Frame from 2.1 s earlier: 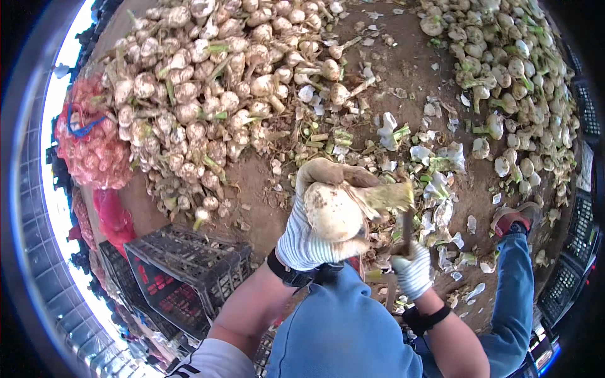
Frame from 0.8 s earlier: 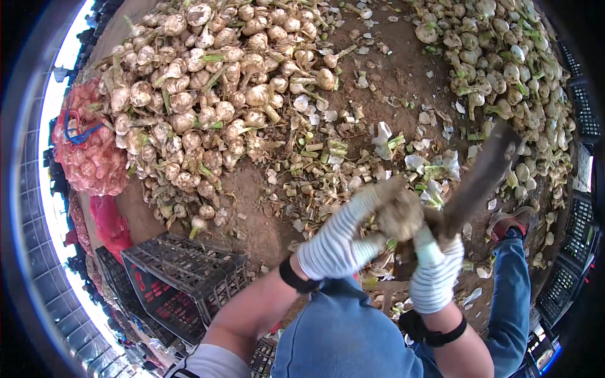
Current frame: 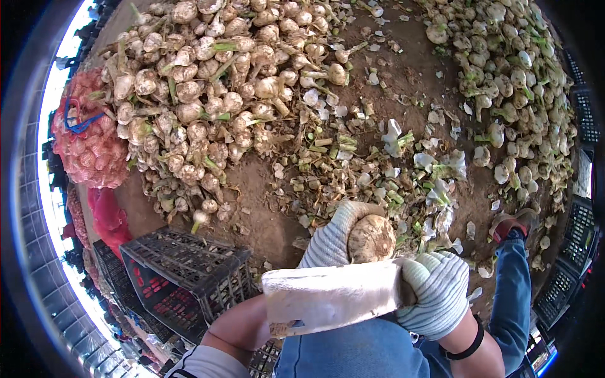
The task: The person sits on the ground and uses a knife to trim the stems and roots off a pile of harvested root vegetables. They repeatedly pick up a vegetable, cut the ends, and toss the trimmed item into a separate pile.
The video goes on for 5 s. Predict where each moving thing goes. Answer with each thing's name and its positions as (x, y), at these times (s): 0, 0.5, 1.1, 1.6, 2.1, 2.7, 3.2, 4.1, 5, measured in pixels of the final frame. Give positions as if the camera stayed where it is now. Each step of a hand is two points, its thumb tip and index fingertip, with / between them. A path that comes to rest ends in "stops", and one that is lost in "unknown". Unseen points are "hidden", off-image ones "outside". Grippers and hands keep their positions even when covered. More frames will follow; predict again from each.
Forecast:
steel cleaver: (333, 297) (343, 299) (355, 300) (325, 314) (362, 270) (344, 306) (382, 275) (510, 174) (523, 185)
large garlic bulb with long stem: (372, 239) (376, 244) (380, 244) (377, 244) (383, 233) (386, 247) (387, 238) (391, 221) (358, 190)
left hand: (383, 250)/(376, 214) (391, 260)/(377, 222) (396, 270)/(383, 218) (396, 257)/(381, 218) (397, 277)/(389, 225) (397, 267)/(380, 217) (394, 279)/(387, 222) (406, 249)/(388, 203) (385, 208)/(361, 170)
right hand: (398, 289)/(402, 273) (392, 286)/(405, 262) (393, 290)/(400, 269) (387, 300)/(395, 273) (397, 274)/(408, 254) (393, 288)/(402, 268) (407, 270)/(419, 249) (423, 227)/(422, 214) (441, 241)/(440, 227)

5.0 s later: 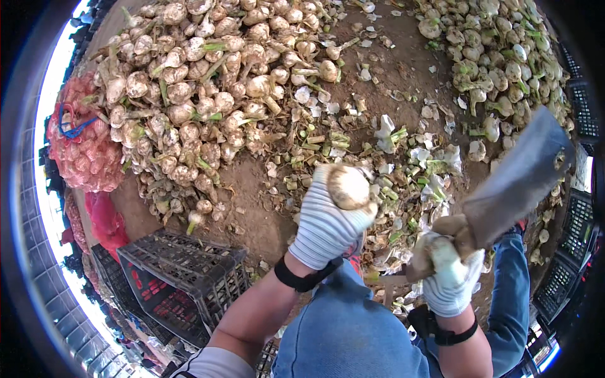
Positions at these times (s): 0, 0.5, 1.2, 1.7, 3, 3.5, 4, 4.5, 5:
steel cleaver: (518, 180) (449, 194) (401, 228) (515, 191) (447, 192) (472, 193) (462, 194) (444, 193) (434, 205)
large garlic bulb with long stem: (348, 187) (323, 187) (317, 211) hidden hidden hidden hidden hidden hidden
small round garlic bulb: hidden hidden hidden hidden (238, 286) (177, 318) hidden hidden hidden
left hand: (378, 204)/(352, 167) (365, 220)/(333, 155) (346, 250)/(325, 182) (362, 163)/(354, 140) (224, 305)/(239, 270) (175, 325)/(175, 309) (209, 294)/(205, 283) (183, 268)/(175, 260) (279, 85)/(259, 76)
right hand: (435, 237)/(434, 224) (408, 240)/(412, 224) (404, 251)/(403, 247) (518, 196)/(512, 198) (417, 228)/(419, 223) (429, 230)/(431, 224) (423, 229)/(431, 223) (413, 229)/(415, 224) (406, 238)/(408, 233)

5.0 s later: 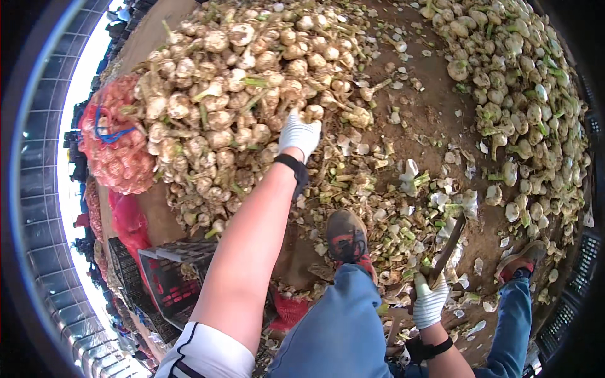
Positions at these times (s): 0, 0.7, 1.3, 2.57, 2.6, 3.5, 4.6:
steel cleaver: (449, 246) (450, 244) (441, 232) (455, 231) (453, 231) (464, 245) (458, 245)
small garlic bulb with dry stem: hidden (318, 151) (175, 300) (148, 275) (144, 282) hidden hidden
left hand: (317, 122)/(298, 109) (309, 130)/(319, 142) (181, 300)/(182, 293) (158, 281)/(150, 256) (152, 289)/(145, 266) (284, 176)/(270, 162) (423, 239)/(429, 183)
right hand: (418, 275)/(421, 270) (419, 272)/(422, 267) (410, 267)/(414, 263) (425, 260)/(427, 257) (422, 261)/(424, 257) (436, 271)/(438, 268) (426, 274)/(429, 270)

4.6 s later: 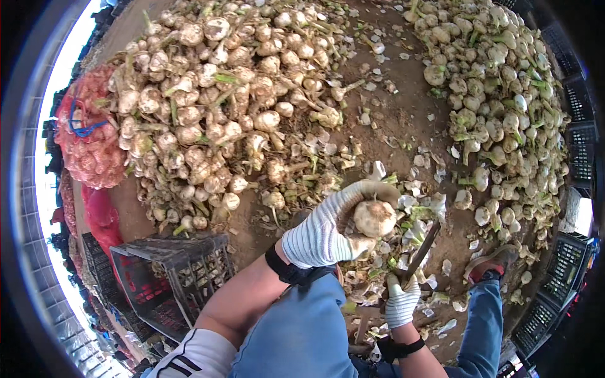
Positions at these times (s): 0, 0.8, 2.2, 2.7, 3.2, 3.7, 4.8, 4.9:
steel cleaver: (423, 249) (360, 292) (444, 180) (451, 178) (482, 205) (426, 217) (461, 192) (464, 203)
white garlic bulb with thin stem: (374, 217) (392, 249) (395, 274) (397, 262) (373, 215) (369, 216) (378, 231) (373, 224)
left hand: (383, 247)/(391, 190) (408, 248)/(412, 240) (390, 293)/(396, 264) (407, 288)/(416, 254) (400, 234)/(387, 202) (391, 235)/(376, 200) (392, 247)/(389, 223) (392, 233)/(385, 211)
right hand: (391, 276)/(394, 272) (413, 293)/(416, 271) (398, 247)/(403, 228) (405, 245)/(413, 219) (433, 244)/(443, 229) (388, 253)/(391, 239) (412, 226)/(410, 221) (418, 227)/(419, 227)

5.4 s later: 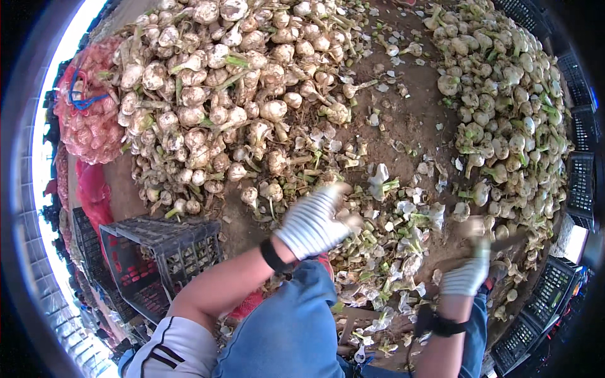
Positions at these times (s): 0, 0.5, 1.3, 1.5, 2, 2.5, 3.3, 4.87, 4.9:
steel cleaver: (506, 243) (437, 233) (429, 242) (432, 244) (414, 262) (320, 293) (444, 244) (452, 237) (454, 234)
small pale garlic bulb: (250, 196) (275, 194) hidden hidden hidden hidden hidden hidden hidden
dirt-streaked garlic bulb: (273, 192) (264, 192) (254, 193) (267, 190) (378, 248) (366, 247) (377, 250) hidden hidden
large muddy garlic bulb: (276, 162) (276, 162) (276, 162) (276, 162) (276, 162) (276, 162) (276, 162) (290, 157) (302, 160)
left hand: (357, 221)/(345, 188) (285, 206)/(274, 186) (263, 201)/(241, 185) (277, 199)/(268, 180) (391, 287)/(402, 216) (380, 268)/(382, 229) (388, 260)/(396, 212) (303, 161)/(292, 149) (313, 168)/(302, 145)
right hand: (487, 233)/(474, 239) (404, 261)/(408, 258) (398, 269)/(401, 266) (401, 267)/(404, 262) (401, 278)/(407, 268) (381, 300)/(386, 279) (421, 269)/(420, 266) (424, 257)/(426, 252) (418, 258)/(420, 253)

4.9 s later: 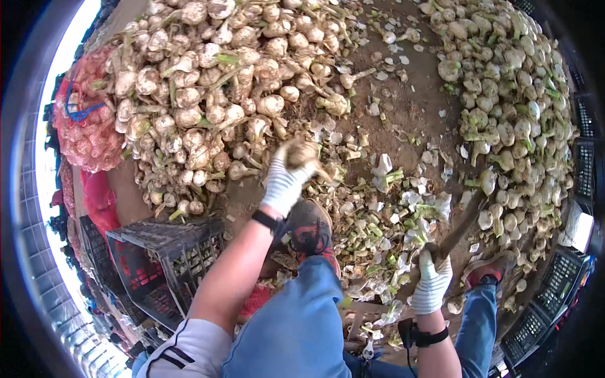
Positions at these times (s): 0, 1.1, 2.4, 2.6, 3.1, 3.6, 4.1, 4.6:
steel cleaver: (461, 225) (356, 304) (350, 307) (374, 288) (464, 250) (480, 221) (403, 241) (480, 179)
large muddy garlic bulb: (301, 155) (391, 260) (395, 253) (398, 252) (397, 253) (412, 221) (396, 217) (409, 217)
left hand: (314, 162)/(301, 140) (396, 279)/(398, 235) (398, 264)/(404, 223) (394, 255)/(406, 234) (404, 284)/(417, 227) (399, 263)/(395, 186) (384, 263)/(393, 187) (410, 254)/(411, 190)
right hand: (425, 251)/(427, 246) (387, 298)/(405, 273) (395, 297)/(405, 271) (403, 285)/(415, 264) (454, 253)/(453, 250) (407, 262)/(432, 212) (386, 266)/(384, 262) (440, 216)/(435, 218)

